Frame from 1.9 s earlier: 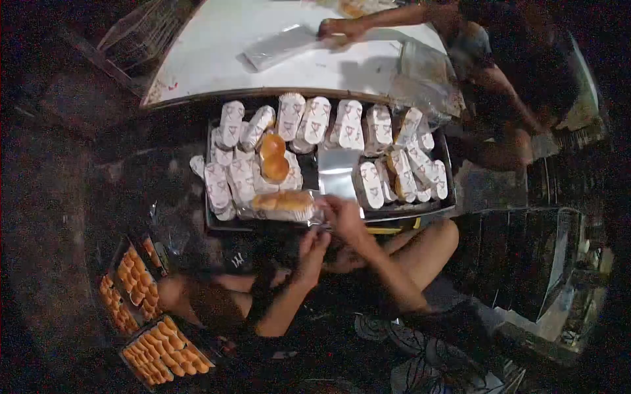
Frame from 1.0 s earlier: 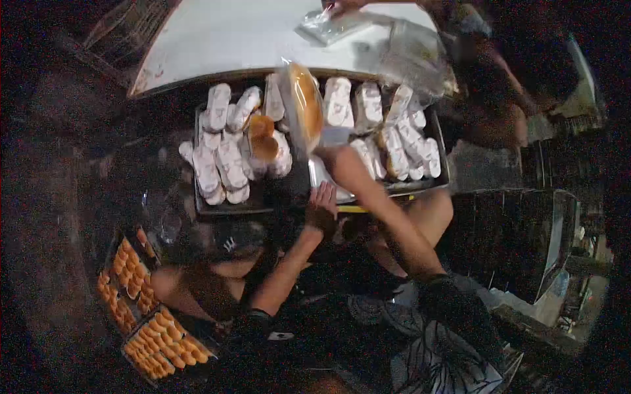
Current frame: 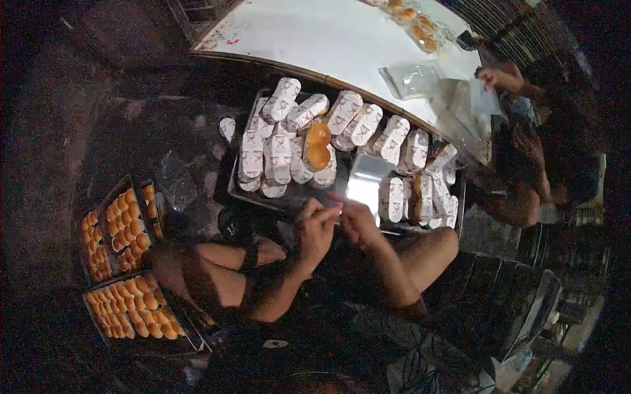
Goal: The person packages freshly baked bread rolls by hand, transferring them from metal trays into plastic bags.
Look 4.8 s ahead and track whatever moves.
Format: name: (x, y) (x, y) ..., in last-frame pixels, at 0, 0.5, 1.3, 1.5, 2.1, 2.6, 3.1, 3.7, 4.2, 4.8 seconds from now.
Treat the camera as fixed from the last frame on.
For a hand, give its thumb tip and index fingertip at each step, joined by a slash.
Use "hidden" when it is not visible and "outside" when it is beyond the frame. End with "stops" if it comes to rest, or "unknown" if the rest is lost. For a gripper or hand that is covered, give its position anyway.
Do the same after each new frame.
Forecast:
bread roll in paper liner: (317, 146) (317, 142) (342, 223) (350, 222) (344, 204) (475, 77) hidden hidden hidden hidden
bread roll in paper liner: (251, 156) (251, 156) (251, 156) (251, 156) (251, 156) (251, 156) (221, 167) (255, 118) (339, 208) (333, 200)
clear plastic bag: (330, 192) (252, 176) (321, 153) (334, 171) (347, 185) (482, 77) hidden hidden hidden hidden
left hand: (338, 215)/(339, 210) (236, 177)/(243, 169) (335, 188)/(318, 160) (351, 203)/(337, 175) (346, 218)/(348, 210) (250, 138)/(247, 136) (224, 137)/(214, 131) (272, 140)/(258, 123) (357, 242)/(366, 224) (379, 256)/(377, 254)
right hand: (345, 203)/(341, 194) (320, 137)/(332, 147) (349, 222)/(356, 193) (362, 208)/(390, 190) (357, 227)/(373, 207) (428, 81)/(444, 69) (368, 225)/(371, 216) (369, 222)/(375, 211) (373, 255)/(379, 241) (376, 256)/(381, 248)

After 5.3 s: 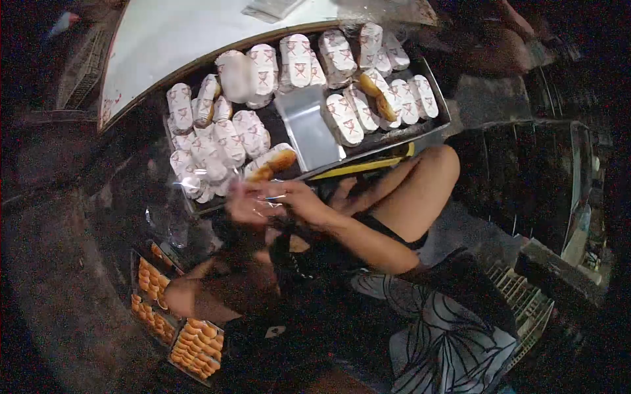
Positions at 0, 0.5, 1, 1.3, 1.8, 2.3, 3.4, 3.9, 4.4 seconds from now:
bread roll in paper liner: (269, 164) (263, 186) (278, 197) (265, 181) (256, 176) hidden hidden hidden hidden
bread roll in paper liner: (344, 119) (344, 119) (344, 119) (344, 119) (344, 119) (344, 119) (344, 111) (328, 174) (284, 187)
clear plastic bag: (225, 189) (209, 178) (229, 154) (250, 165) (248, 168) hidden hidden hidden hidden
clear plastic bag: hidden hidden hidden hidden hidden hidden (254, 152) (224, 159) (255, 156)
left hand: (238, 193)/(255, 181) (205, 196)/(209, 176) (251, 191)/(253, 166) (252, 187)/(260, 168) (265, 193)/(272, 179) (307, 174)/(304, 166) (237, 157)/(244, 150) (214, 163)/(222, 149) (253, 178)/(246, 152)
right hand: (270, 182)/(264, 172) (267, 188)/(258, 160) (268, 187)/(290, 154) (271, 185)/(293, 149) (277, 205)/(280, 164) (268, 143)/(270, 119) (332, 117)/(354, 97) (341, 153)/(321, 154) (282, 182)/(308, 145)

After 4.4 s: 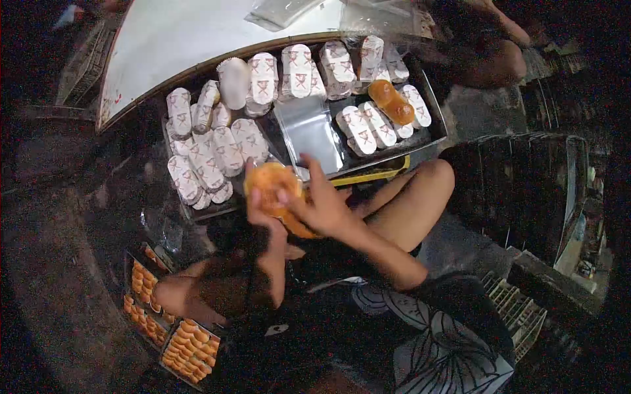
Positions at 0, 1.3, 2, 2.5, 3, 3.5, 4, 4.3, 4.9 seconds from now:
bread roll in paper liner: (250, 141) (250, 141) (250, 141) (247, 136) (297, 194) (272, 192) (282, 201) (278, 204) (256, 179)
clear plastic bag: hidden (309, 140) (283, 155) (206, 154) (205, 150) (177, 153) (192, 144) (253, 175) (247, 173)
left hand: (252, 189)/(245, 163) (302, 189)/(305, 180) (294, 183)/(291, 185) (199, 155)/(200, 145) (197, 158)/(207, 145) (237, 174)/(188, 168) (243, 186)/(213, 156) (257, 196)/(254, 162) (275, 203)/(286, 191)
right hand: (281, 195)/(307, 158) (305, 227)/(311, 223) (299, 155)/(290, 152) (243, 153)/(234, 140) (315, 199)/(297, 184) (269, 192)/(280, 171) (270, 189)/(281, 170) (273, 183)/(293, 157) (284, 202)/(286, 170)

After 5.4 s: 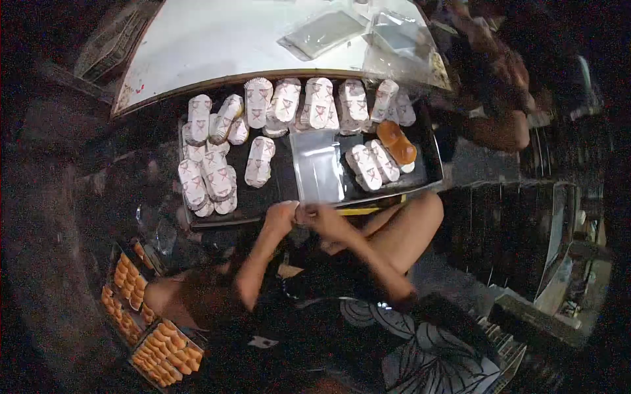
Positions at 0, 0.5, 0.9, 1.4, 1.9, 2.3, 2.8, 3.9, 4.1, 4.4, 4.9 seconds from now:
bread roll in paper liner: (259, 162) (259, 162) (252, 159) (249, 208) (253, 205) hidden hidden hidden hidden hidden hidden
bread roll in paper liner: (216, 174) (216, 174) (216, 174) (216, 174) (216, 174) (216, 174) (216, 174) (276, 215) (270, 205) (284, 229) (260, 207)
clear plastic bag: (314, 177) (286, 182) (216, 205) (211, 202) (242, 191) hidden hidden hidden hidden hidden hidden
clear plastic bag: hidden hidden hidden hidden hidden (316, 174) (306, 195) (209, 194) (224, 186) (241, 177) (251, 197)
left hand: (297, 215)/(297, 210) (302, 206)/(301, 202) (208, 204)/(210, 193) (209, 209)/(209, 195) (258, 217)/(267, 203) (328, 212)/(319, 192) (304, 215)/(303, 212) (201, 201)/(210, 183) (222, 203)/(216, 176) (252, 201)/(232, 173) (235, 206)/(259, 184)
right hand: (297, 219)/(300, 211) (309, 202)/(305, 208) (262, 187)/(258, 175) (255, 215)/(254, 179) (269, 218)/(290, 191) (295, 89)/(299, 87) (313, 219)/(315, 215) (287, 215)/(282, 197) (275, 212)/(285, 190) (280, 220)/(291, 222) (276, 235)/(297, 195)

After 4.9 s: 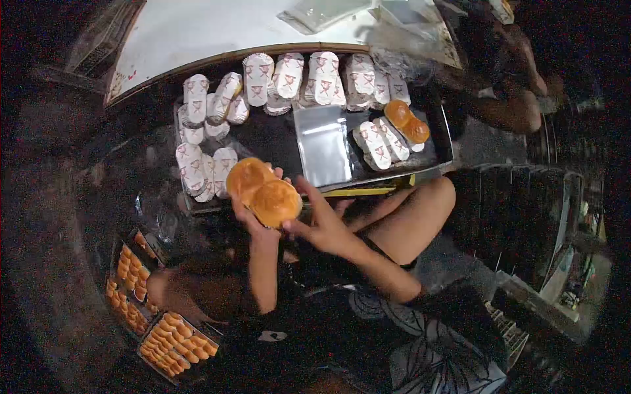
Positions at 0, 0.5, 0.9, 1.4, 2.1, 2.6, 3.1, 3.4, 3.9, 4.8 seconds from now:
bread roll in paper liner: (374, 146) (374, 146) (374, 146) (374, 146) (337, 204) (333, 196) (308, 220) (288, 203) (276, 182) hidden
clear plastic bag: hidden (326, 151) (307, 194) (296, 153) (262, 180) (264, 180) (269, 156) (280, 187) (265, 167) hidden
left hand: (236, 192)/(263, 166) (334, 197)/(328, 186) (304, 200)/(305, 196) (306, 178)/(295, 164) (253, 176)/(262, 167) (241, 180)/(255, 167) (273, 196)/(269, 165) (258, 201)/(282, 174) (273, 193)/(283, 179) (315, 187)/(313, 183)
right hand: (283, 221)/(304, 177) (305, 67)/(312, 64) (313, 216)/(313, 206) (326, 184)/(310, 176) (347, 199)/(331, 188) (334, 203)/(338, 163) (299, 205)/(324, 173) (298, 226)/(316, 186) (291, 196)/(311, 167) (321, 187)/(316, 186)

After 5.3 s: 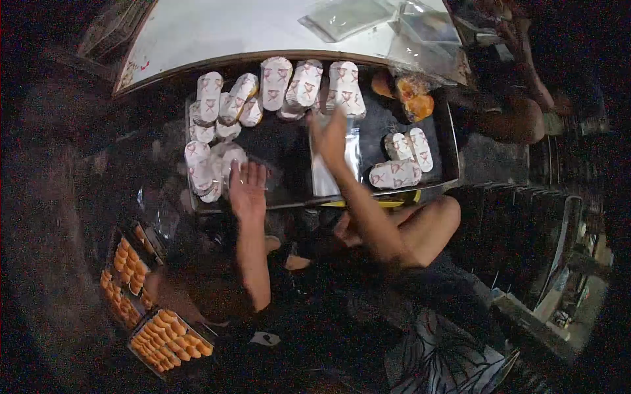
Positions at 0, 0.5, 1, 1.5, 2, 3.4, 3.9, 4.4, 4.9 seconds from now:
bread roll in paper liner: (343, 87) (286, 201) (305, 216) (281, 192) hidden hidden hidden hidden hidden
bread roll in paper liner: (199, 167) (199, 167) (199, 167) (199, 167) (199, 167) (312, 197) (292, 230) (280, 221) (302, 158)
bread roll in paper liner: (233, 167) (233, 167) (233, 167) (233, 167) (233, 167) (271, 198) (276, 199) (281, 200) (287, 201)
clear plastic bag: (246, 172) (246, 178) (284, 168) (271, 177) hidden hidden hidden hidden hidden
clear plastic bag: hidden hidden hidden hidden (328, 170) (211, 187) (240, 200) (270, 196) (303, 155)
left hand: (238, 171)/(243, 162) (231, 188)/(236, 164) (292, 202)/(275, 172) (282, 199)/(292, 189) (311, 209)/(312, 199) (193, 202)/(202, 181) (250, 207)/(235, 179) (266, 211)/(277, 190) (315, 217)/(313, 207)
right hand: (311, 120)/(337, 106) (307, 207)/(305, 180) (303, 191)/(332, 163) (302, 224)/(314, 186) (313, 185)/(313, 176) (318, 174)/(297, 185) (281, 218)/(292, 172) (290, 224)/(305, 192) (318, 137)/(319, 137)

